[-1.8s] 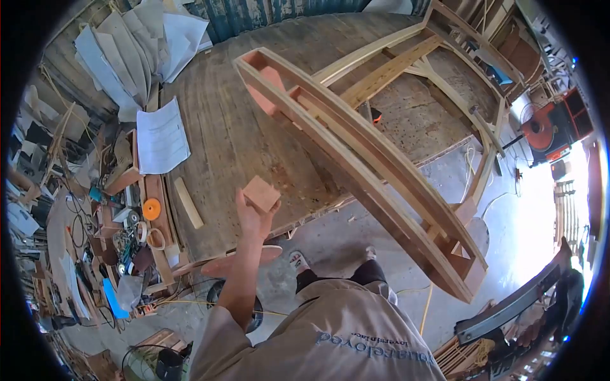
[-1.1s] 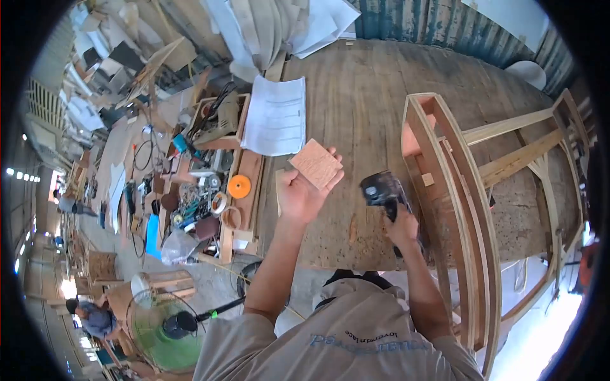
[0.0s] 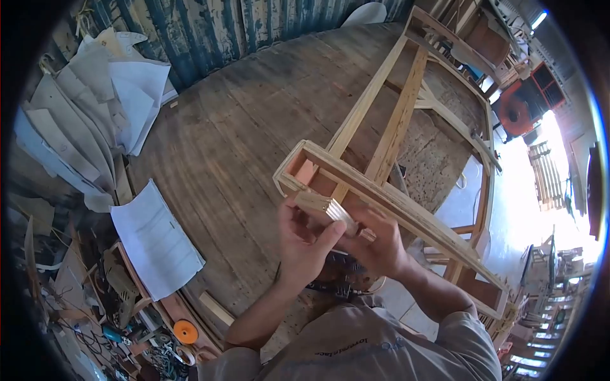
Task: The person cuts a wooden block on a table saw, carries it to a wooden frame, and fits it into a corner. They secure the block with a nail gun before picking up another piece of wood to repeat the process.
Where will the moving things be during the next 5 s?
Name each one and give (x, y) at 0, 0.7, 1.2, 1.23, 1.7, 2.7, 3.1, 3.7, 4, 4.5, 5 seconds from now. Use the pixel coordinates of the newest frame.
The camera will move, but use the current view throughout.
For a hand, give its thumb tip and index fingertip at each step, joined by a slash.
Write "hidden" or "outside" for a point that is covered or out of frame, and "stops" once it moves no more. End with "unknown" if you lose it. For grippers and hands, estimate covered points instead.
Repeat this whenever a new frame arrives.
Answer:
small square plywood block: (324, 210) (327, 183) (318, 171) (318, 170) (314, 169) (312, 173) (311, 177) (312, 171) (312, 173) (312, 175) (319, 176)
left hand: (337, 224)/(308, 192) (301, 199)/(301, 200) (285, 194)/(288, 195) (284, 193)/(288, 194) (292, 186)/(302, 177) (293, 186)/(294, 190) (287, 188)/(292, 191) (297, 180)/(296, 183) unknown
right hand: (339, 243)/(345, 213) (345, 189)/(334, 191) (333, 175)/(325, 189) (333, 175)/(326, 189) (328, 174)/(325, 188) (327, 180)/(324, 187) (325, 184)/(323, 190) (326, 179)/(324, 185) (327, 180)/(325, 184) (327, 181)/(320, 185) (330, 179)/(323, 191)

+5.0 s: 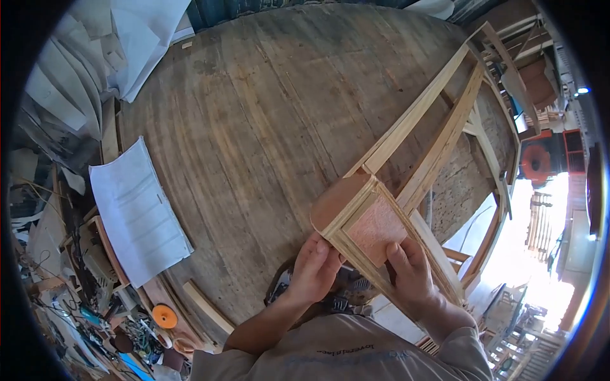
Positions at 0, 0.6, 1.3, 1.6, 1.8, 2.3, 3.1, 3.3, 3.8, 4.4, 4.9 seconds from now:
small square plywood block: (376, 229) (375, 230) (408, 265) (448, 374) (461, 366) (477, 370) (499, 348) (502, 345) (520, 326) (529, 313) (528, 310)
left hand: (317, 246)/(336, 220) (315, 243)/(332, 223) (332, 254)/(349, 231) outside/(449, 361) (463, 369)/(468, 358) (480, 369)/(484, 361) (505, 344)/(502, 343) (508, 339)/(505, 340) (523, 321)/(522, 322) (529, 309)/(530, 309) (530, 307)/(529, 307)
right hand: (391, 244)/(373, 246) (389, 244)/(372, 244) (408, 286)/(402, 271) (443, 374)/(459, 366) (451, 373)/(463, 365) (470, 375)/(478, 370) (497, 351)/(498, 346) (501, 349)/(502, 346) (517, 330)/(519, 331) (527, 316)/(528, 316) (527, 312)/(528, 313)

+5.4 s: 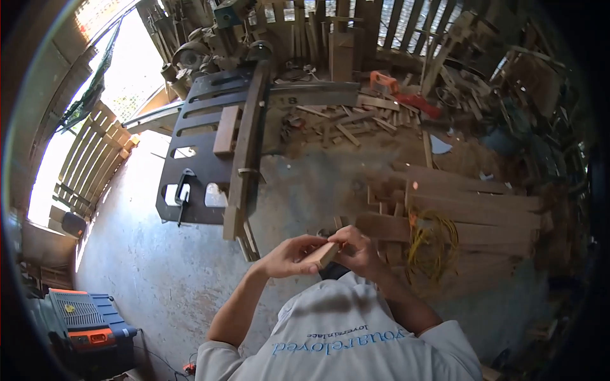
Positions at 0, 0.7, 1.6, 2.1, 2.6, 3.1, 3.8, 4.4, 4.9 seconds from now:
small square plywood block: (321, 255) (231, 62) (238, 68) (241, 68) (247, 63) (250, 61) (264, 59) (276, 62) (275, 62)
black slotted sliding saw table: (210, 145) (210, 145) (210, 145) (210, 145) (225, 138) (224, 128) (237, 116) (247, 111) (246, 104)
left hand: (316, 272)/(324, 241) (240, 66)/(223, 60) (246, 66)/(231, 71) (249, 66)/(235, 69) (251, 66)/(242, 71) (253, 64)/(244, 67) (267, 62)/(258, 65) (278, 60)/(268, 63) (278, 61)/(268, 62)
right hand: (332, 259)/(332, 243) (318, 67)/(319, 64) (248, 4)/(249, 4) (253, 5)/(255, 7) (255, 60)/(251, 61) (260, 60)/(254, 60) (272, 53)/(270, 53) (283, 59)/(284, 62) (282, 59)/(284, 62)

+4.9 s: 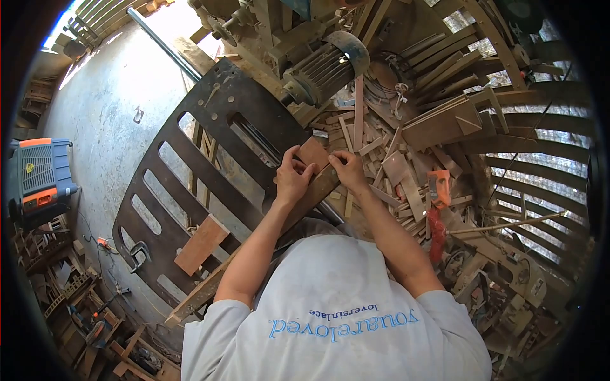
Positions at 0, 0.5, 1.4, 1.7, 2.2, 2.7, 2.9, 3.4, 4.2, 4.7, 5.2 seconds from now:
small square plywood block: (313, 154) (312, 153) (309, 152) (310, 153) (312, 151) (313, 150) (313, 149) (311, 143) (295, 127) (303, 137) (307, 143)
black slotted sliding saw table: (216, 184) (217, 183) (217, 182) (217, 182) (217, 172) (218, 171) (216, 170) (214, 165) (201, 151) (205, 161) (209, 164)
left hand: (313, 166)/(298, 147) (312, 165)/(298, 146) (305, 154)/(295, 141) (308, 156)/(298, 144) (312, 160)/(298, 146) (312, 159)/(298, 144) (311, 158)/(297, 144) (303, 153)/(291, 140) (289, 137)/(277, 123) (300, 146)/(287, 132) (306, 153)/(293, 137)
right hand: (330, 157)/(331, 157) (329, 155)/(330, 156) (325, 154)/(327, 152) (328, 155)/(330, 153) (329, 155)/(331, 155) (329, 154)/(330, 153) (329, 154)/(331, 154) (309, 172)/(308, 156) (293, 155)/(292, 137) (318, 139)/(321, 134) (320, 145)/(323, 144)

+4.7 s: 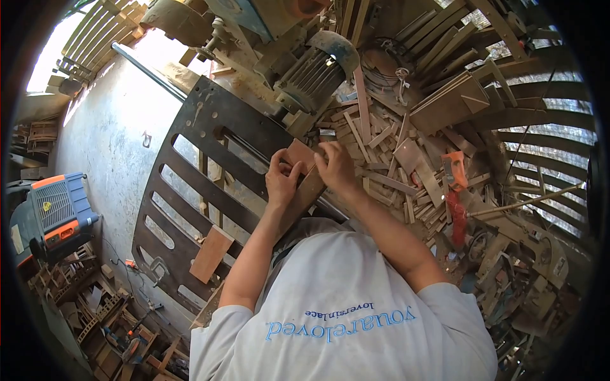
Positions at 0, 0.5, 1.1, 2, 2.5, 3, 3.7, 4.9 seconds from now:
small square plywood block: (301, 154) (307, 158) (303, 154) (288, 141) (279, 135) (276, 133) (272, 131) (179, 359)
black slotted sliding saw table: (211, 192) (215, 195) (211, 193) (202, 180) (195, 173) (191, 172) (176, 174) (164, 350)
left hand: (300, 163)/(285, 150) (307, 169)/(292, 155) (300, 165)/(287, 151) (283, 151)/(271, 140) (274, 144)/(263, 134) (271, 142)/(260, 133) (270, 139)/(256, 129) (187, 361)/(183, 359)
right hand: (316, 155)/(318, 149) (320, 158)/(324, 155) (302, 182)/(302, 164) (284, 170)/(285, 149) (274, 162)/(277, 141) (270, 160)/(273, 138) (269, 158)/(269, 147) (163, 353)/(159, 345)

